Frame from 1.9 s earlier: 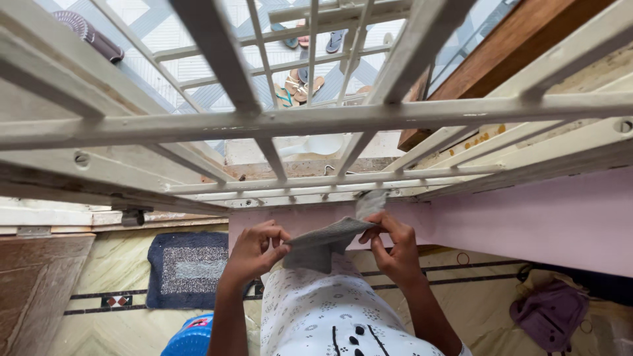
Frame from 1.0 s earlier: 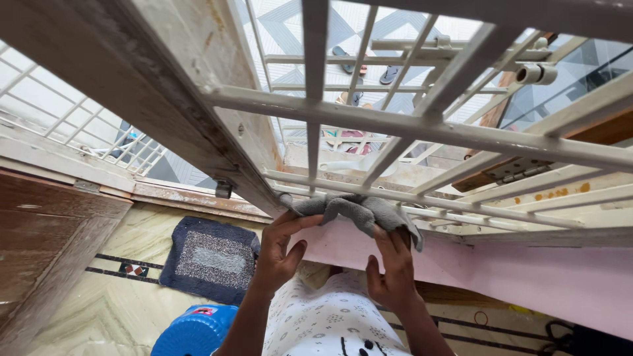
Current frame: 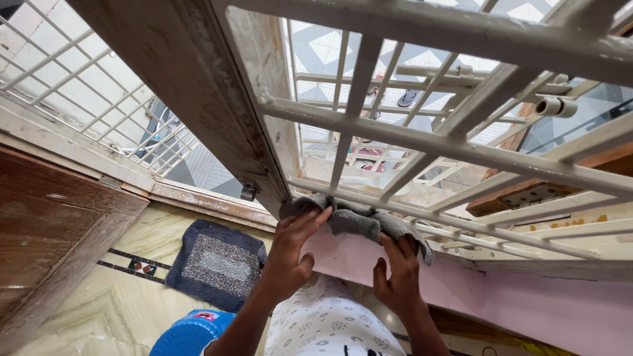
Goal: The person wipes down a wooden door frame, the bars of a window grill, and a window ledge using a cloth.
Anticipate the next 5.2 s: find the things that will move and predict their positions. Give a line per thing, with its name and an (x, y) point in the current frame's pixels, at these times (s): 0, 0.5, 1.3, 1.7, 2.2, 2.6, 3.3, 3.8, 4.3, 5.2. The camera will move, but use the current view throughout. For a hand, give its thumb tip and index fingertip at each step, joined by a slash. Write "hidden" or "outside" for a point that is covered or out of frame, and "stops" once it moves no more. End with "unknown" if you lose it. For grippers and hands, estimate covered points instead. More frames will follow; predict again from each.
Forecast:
grey cleaning cloth: (353, 220) (428, 242) (453, 247) (393, 232) (329, 214) (390, 230) (445, 245) (352, 217) (326, 208) (471, 257)
left hand: (308, 259)/(328, 210) (383, 277)/(423, 243) (402, 280)/(447, 246) (353, 266)/(383, 231) (294, 255)/(314, 217) (349, 262)/(385, 231) (395, 283)/(436, 252) (307, 241)/(341, 220) (272, 244)/(311, 219) (414, 289)/(464, 259)
right hand: (381, 261)/(378, 234) (450, 278)/(454, 254) (466, 280)/(469, 251) (406, 265)/(404, 239) (350, 256)/(341, 222) (413, 265)/(408, 240) (456, 284)/(459, 256) (370, 257)/(365, 225) (341, 247)/(334, 215) (484, 289)/(484, 257)

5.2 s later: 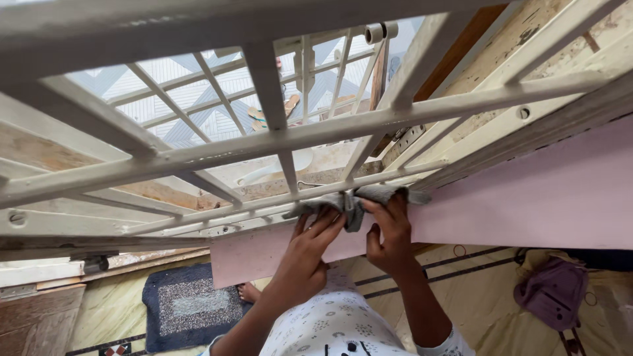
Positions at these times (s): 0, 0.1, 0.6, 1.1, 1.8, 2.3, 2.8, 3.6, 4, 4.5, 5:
grey cleaning cloth: (352, 205) (372, 201) (339, 214) (330, 220) (287, 232) (241, 243) (275, 235) (282, 235) (285, 233) (316, 226) (309, 221)
left hand: (316, 263)/(344, 212) (334, 258)/(363, 208) (317, 266)/(318, 217) (308, 264)/(315, 220) (276, 274)/(274, 239) (237, 284)/(227, 242) (269, 279)/(260, 241) (280, 269)/(270, 230) (274, 269)/(270, 230) (300, 256)/(295, 214) (301, 253)/(297, 216)
right hand: (379, 226)/(363, 199) (392, 220)/(383, 195) (370, 233)/(359, 206) (341, 247)/(341, 213) (298, 257)/(281, 226) (269, 264)/(246, 237) (298, 260)/(273, 234) (295, 262)/(284, 232) (303, 258)/(289, 233) (329, 249)/(319, 217) (320, 241)/(314, 218)

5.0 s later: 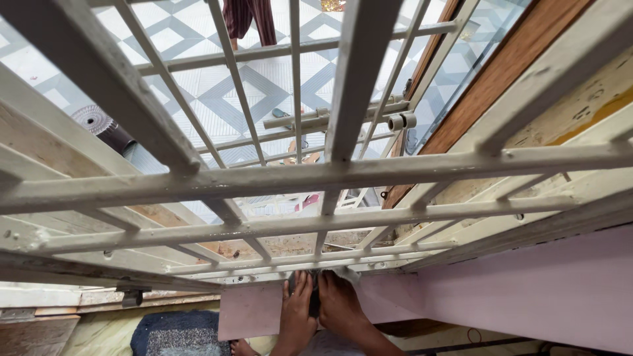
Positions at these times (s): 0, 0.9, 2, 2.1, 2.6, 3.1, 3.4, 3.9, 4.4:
grey cleaning cloth: (318, 283) (320, 284) (320, 281) (322, 289) (343, 284) (346, 280) (343, 277) (341, 282) (328, 293)
left hand: (306, 316)/(307, 276) (301, 314)/(303, 273) (303, 323)/(304, 284) (302, 325)/(304, 288) (318, 321)/(331, 277) (327, 312)/(336, 273) (325, 311)/(333, 272) (328, 311)/(334, 274) (311, 332)/(319, 289)
right hand: (327, 305)/(323, 281) (321, 310)/(318, 279) (324, 318)/(321, 289) (329, 323)/(324, 290) (356, 323)/(353, 279) (355, 309)/(353, 278) (353, 302)/(349, 277) (351, 302)/(349, 280) (336, 331)/(332, 295)

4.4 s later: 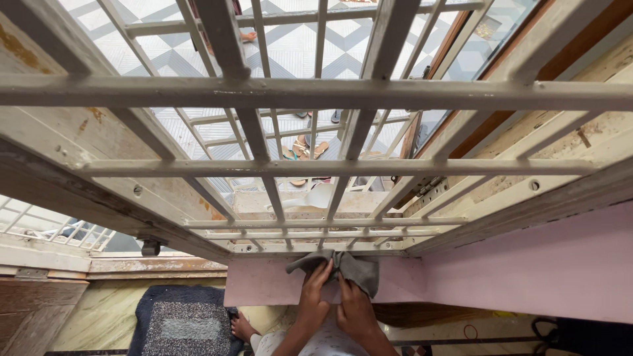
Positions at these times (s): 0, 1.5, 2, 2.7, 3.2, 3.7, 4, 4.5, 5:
grey cleaning cloth: (338, 266) (314, 264) (297, 254) (295, 263) (265, 257) (269, 254) (278, 270) (300, 288) (308, 262)
left hand: (320, 301)/(330, 261) (299, 298)/(304, 256) (286, 276)/(290, 239) (283, 302)/(285, 258) (256, 289)/(255, 244) (260, 295)/(261, 252) (250, 307)/(269, 273) (255, 306)/(285, 279) (254, 314)/(289, 269)
right hand: (344, 302)/(342, 268) (329, 296)/(321, 259) (308, 278)/(304, 240) (307, 303)/(301, 263) (285, 287)/(266, 247) (285, 286)/(268, 246) (299, 292)/(282, 266) (324, 303)/(323, 290) (363, 268)/(359, 255)

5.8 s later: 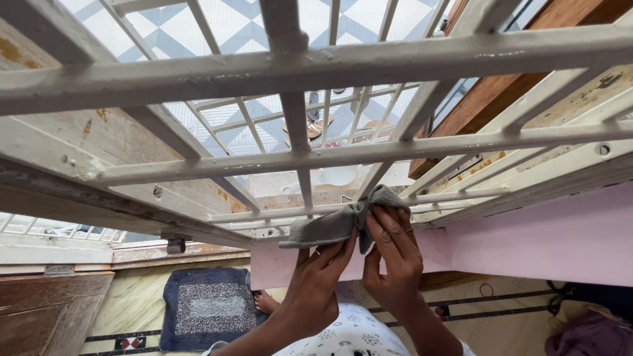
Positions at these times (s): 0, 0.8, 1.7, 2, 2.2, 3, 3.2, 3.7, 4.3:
grey cleaning cloth: (348, 220) (351, 207) (399, 202) (398, 212) (414, 213) (437, 193) (436, 195) (420, 231) (413, 205)
left hand: (328, 286)/(352, 225) (334, 271)/(355, 210) (377, 258)/(404, 216) (371, 268)/(404, 213) (383, 277)/(420, 221) (414, 256)/(442, 192) (411, 256)/(441, 195) (387, 292)/(408, 236) (381, 261)/(409, 210)
right hand: (378, 241)/(369, 212) (384, 251)/(375, 201) (411, 250)/(419, 208) (426, 241)/(424, 193) (431, 255)/(435, 206) (445, 218)/(458, 183) (443, 225)/(454, 186) (431, 262)/(445, 226) (413, 228)/(423, 197)

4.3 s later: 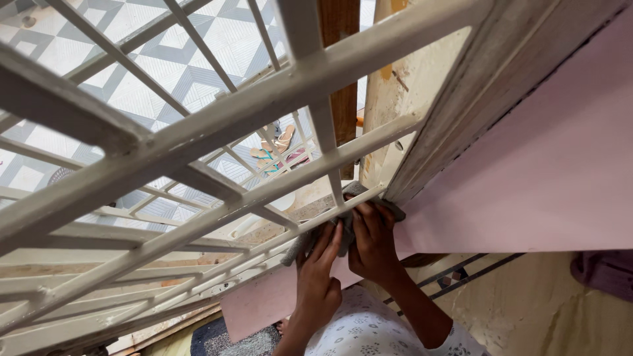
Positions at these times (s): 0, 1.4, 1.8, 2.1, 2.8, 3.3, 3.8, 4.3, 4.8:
grey cleaning cloth: (344, 216) (278, 270) (241, 277) (242, 297) (212, 297) (184, 293) (76, 323) (18, 309) (115, 291)
left hand: (329, 284)/(339, 223) (280, 331)/(270, 275) (261, 328)/(240, 277) outside/(229, 306) outside/(207, 304) (203, 352)/(175, 291) outside/(52, 344) outside outside/(61, 311)
right hand: (355, 237)/(350, 204) (318, 304)/(291, 275) (288, 300)/(259, 277) (290, 326)/(257, 303) (260, 326)/(226, 299) (232, 329)/(194, 301) (184, 347)/(100, 318) (129, 343)/(17, 307) (210, 331)/(122, 277)

